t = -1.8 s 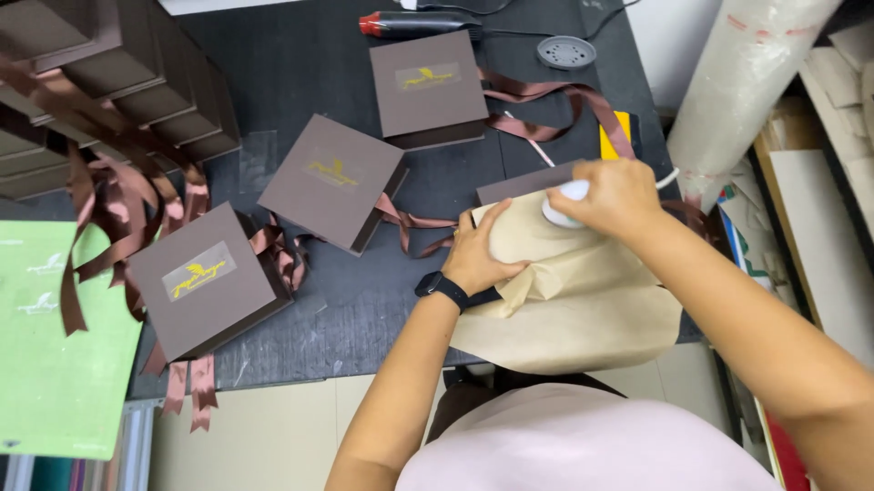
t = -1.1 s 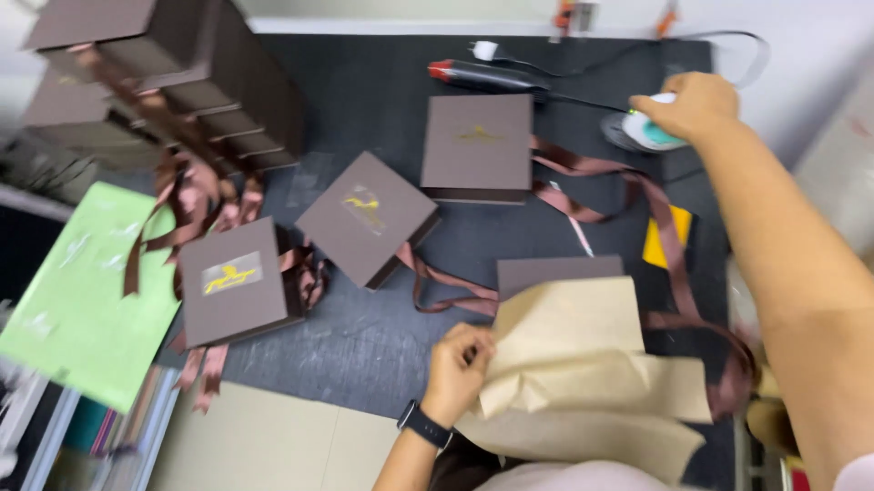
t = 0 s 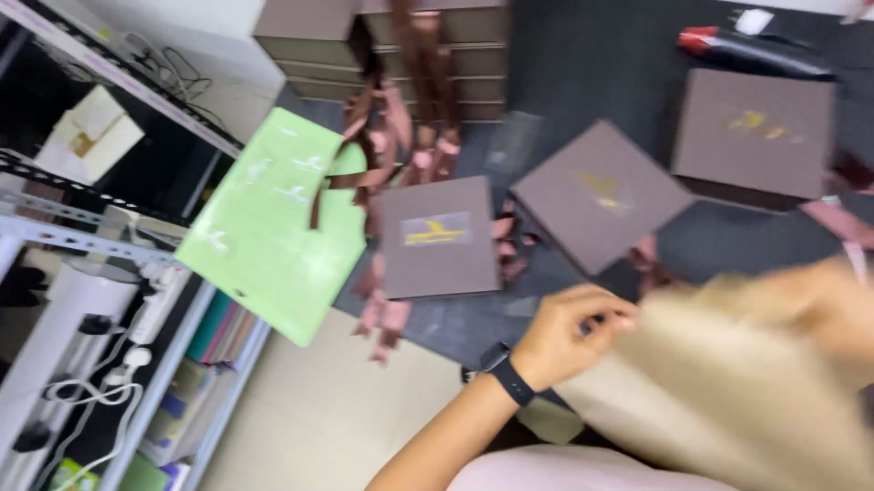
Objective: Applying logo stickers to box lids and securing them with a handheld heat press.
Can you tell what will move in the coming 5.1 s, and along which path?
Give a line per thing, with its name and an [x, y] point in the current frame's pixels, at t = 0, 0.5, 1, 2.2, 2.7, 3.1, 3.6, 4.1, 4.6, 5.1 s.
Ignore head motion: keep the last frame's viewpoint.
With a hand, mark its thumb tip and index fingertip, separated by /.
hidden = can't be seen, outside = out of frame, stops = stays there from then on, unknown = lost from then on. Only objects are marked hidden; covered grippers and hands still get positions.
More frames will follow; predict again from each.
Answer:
tan protective sheet: [724, 389] [695, 92] [606, 124] stops
clear film with gold logo: [436, 229] [436, 229] [436, 229] [436, 229] [424, 223] [426, 224] [426, 222] [420, 221] [417, 221] [412, 223]
left hand: [623, 317]/[629, 309] [410, 247]/[393, 215] [410, 243]/[399, 212] [408, 242]/[395, 216] [400, 232]/[401, 230] [406, 237]/[408, 239] [408, 240]/[411, 240] [397, 236]/[401, 221] [391, 230]/[384, 206] [380, 236]/[380, 204]
right hand: [765, 352]/[752, 350] [708, 129]/[693, 113] [533, 168]/[520, 128] [450, 229]/[442, 201] [445, 225]/[441, 204] [445, 225]/[440, 205] [446, 236]/[426, 229] [439, 233]/[419, 218] [421, 238]/[411, 230] [410, 249]/[413, 234]

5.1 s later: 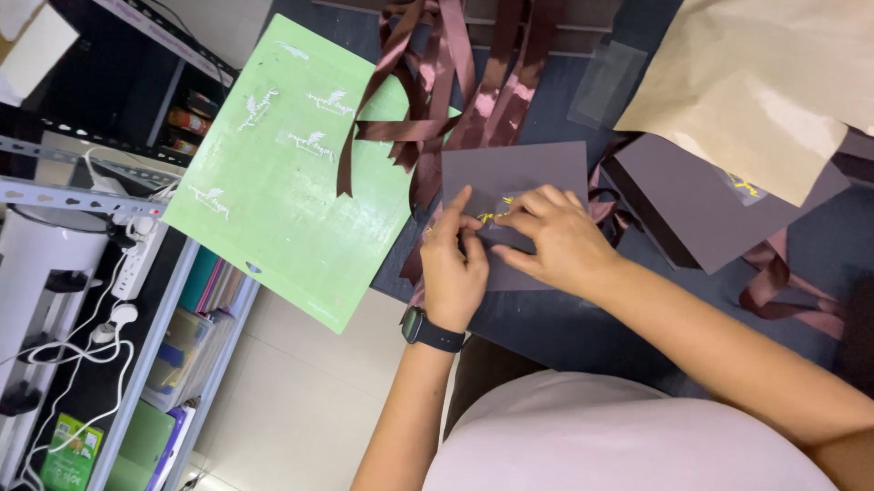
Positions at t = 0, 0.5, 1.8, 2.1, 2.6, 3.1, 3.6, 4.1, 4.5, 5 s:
left hand: [468, 233]/[471, 191] [470, 236]/[482, 219] [478, 241]/[493, 220] [480, 239]/[498, 223] [479, 238]/[502, 227] [484, 243]/[501, 225] [485, 243]/[500, 222] stops
right hand: [501, 248]/[503, 226] [500, 220]/[501, 219] [511, 219]/[514, 217] [513, 217]/[515, 217] [513, 218]/[515, 215] [516, 217]/[517, 216] [516, 223]/[517, 212] [518, 204]/[508, 206] [520, 210]/[514, 211] [510, 210]/[500, 201]

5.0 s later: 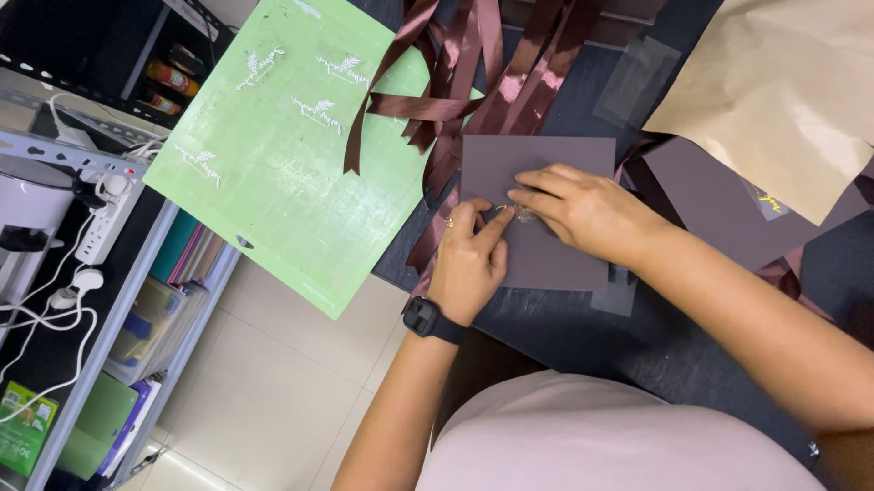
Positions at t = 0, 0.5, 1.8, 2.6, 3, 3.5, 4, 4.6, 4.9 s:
brown gift box with ribbon: [537, 211] [537, 211] [537, 211] [537, 211] [537, 211] [537, 211] [535, 210] [550, 216] [605, 337]
clear film with gold logo: [527, 207] [535, 203] [536, 195] [534, 202] [534, 202] [534, 202] [538, 203] [549, 211] [591, 329]
left hand: [492, 235]/[512, 212] [518, 204]/[507, 190] [510, 192]/[519, 179] [490, 231]/[491, 192] [487, 224]/[498, 210] [485, 226]/[502, 211] [518, 221]/[450, 177] [533, 227]/[485, 173] [567, 337]/[523, 265]
right hand: [531, 205]/[520, 195] [557, 212]/[549, 207] [565, 222]/[540, 194] [553, 238]/[525, 210] [539, 247]/[516, 214] [543, 242]/[513, 211] [609, 263]/[625, 237] [598, 291]/[615, 262] [704, 428]/[710, 366]

